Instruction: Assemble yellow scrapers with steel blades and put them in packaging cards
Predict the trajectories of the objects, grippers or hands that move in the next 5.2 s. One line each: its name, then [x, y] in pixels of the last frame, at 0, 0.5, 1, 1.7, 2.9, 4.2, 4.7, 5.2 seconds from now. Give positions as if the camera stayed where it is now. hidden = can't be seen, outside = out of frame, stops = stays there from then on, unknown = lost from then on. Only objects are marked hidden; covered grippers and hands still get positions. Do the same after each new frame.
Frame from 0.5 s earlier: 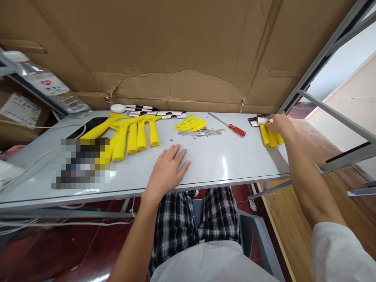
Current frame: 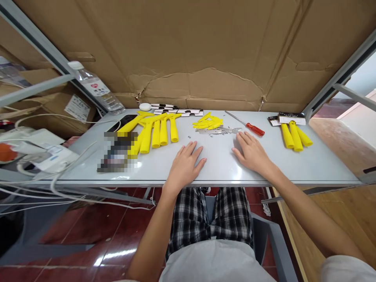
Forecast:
yellow T-shaped scraper handle: [173, 127] [173, 127] [173, 127] hidden [215, 153] stops

